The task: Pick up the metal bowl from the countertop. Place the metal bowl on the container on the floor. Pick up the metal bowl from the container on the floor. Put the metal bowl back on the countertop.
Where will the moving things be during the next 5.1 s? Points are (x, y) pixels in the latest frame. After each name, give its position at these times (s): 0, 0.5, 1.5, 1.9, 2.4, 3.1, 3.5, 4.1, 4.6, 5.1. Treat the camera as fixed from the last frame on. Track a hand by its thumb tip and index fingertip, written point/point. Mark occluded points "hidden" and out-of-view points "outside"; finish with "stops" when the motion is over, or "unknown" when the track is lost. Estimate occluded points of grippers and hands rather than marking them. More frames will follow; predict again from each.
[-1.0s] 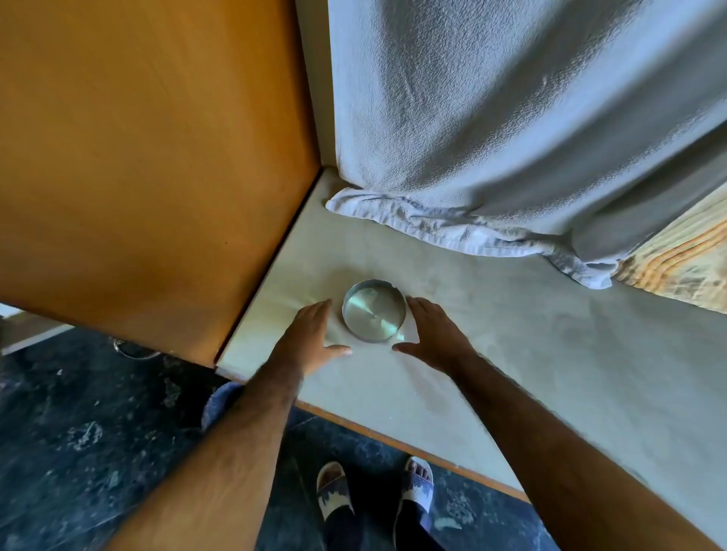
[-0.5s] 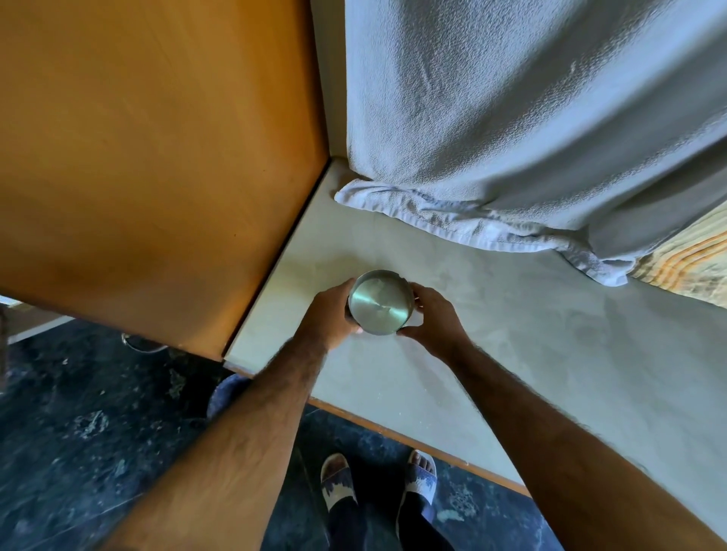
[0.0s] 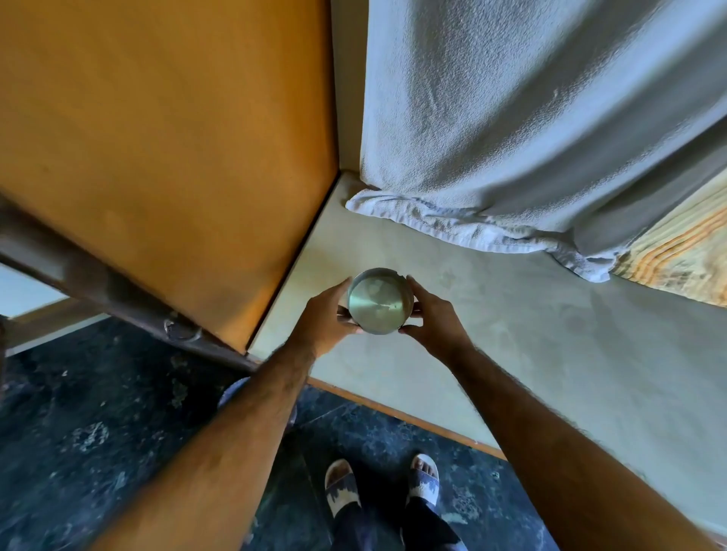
round shallow metal bowl: (379, 301) (337, 351) (166, 442) (191, 424) (214, 400) (227, 393) (230, 394) (227, 408) (217, 426) (202, 420)
left hand: (363, 331)/(353, 280) (322, 391)/(302, 328) (149, 477)/(128, 427) (171, 444)/(162, 414) (201, 417)/(193, 401) (211, 395)/(209, 403) (212, 395)/(212, 400) (208, 422)/(204, 409) (188, 437)/(191, 426) (170, 436)/(172, 430)
right hand: (399, 333)/(408, 277) (365, 383)/(367, 322) (197, 448)/(184, 412) (221, 429)/(211, 403) (233, 409)/(238, 389) (242, 386)/(244, 388) (245, 391)/(247, 394) (241, 394)/(245, 399) (235, 416)/(235, 409) (222, 413)/(224, 403)

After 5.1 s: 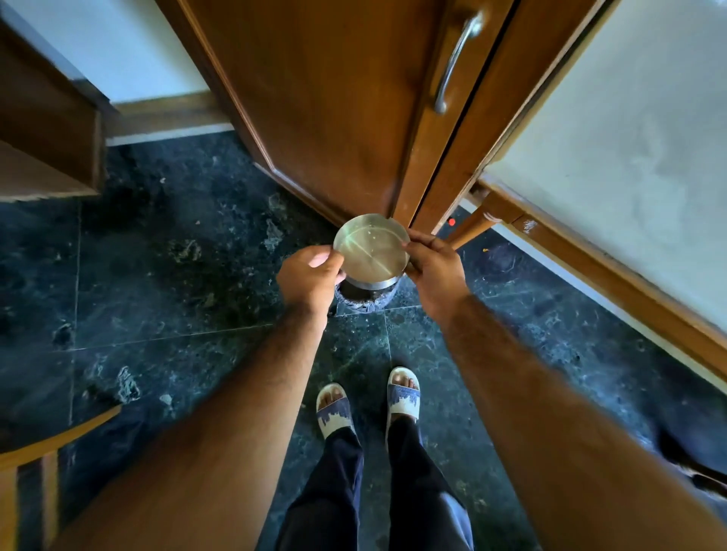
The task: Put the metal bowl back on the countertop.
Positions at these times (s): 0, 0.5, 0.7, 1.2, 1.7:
round shallow metal bowl: (371, 251) (455, 212) (556, 186) outside outside
left hand: (336, 255)/(334, 251) (398, 207)/(386, 195) (489, 177)/(476, 160) outside outside
right hand: (402, 250)/(401, 239) (507, 210)/(513, 196) (627, 196)/(629, 178) outside outside

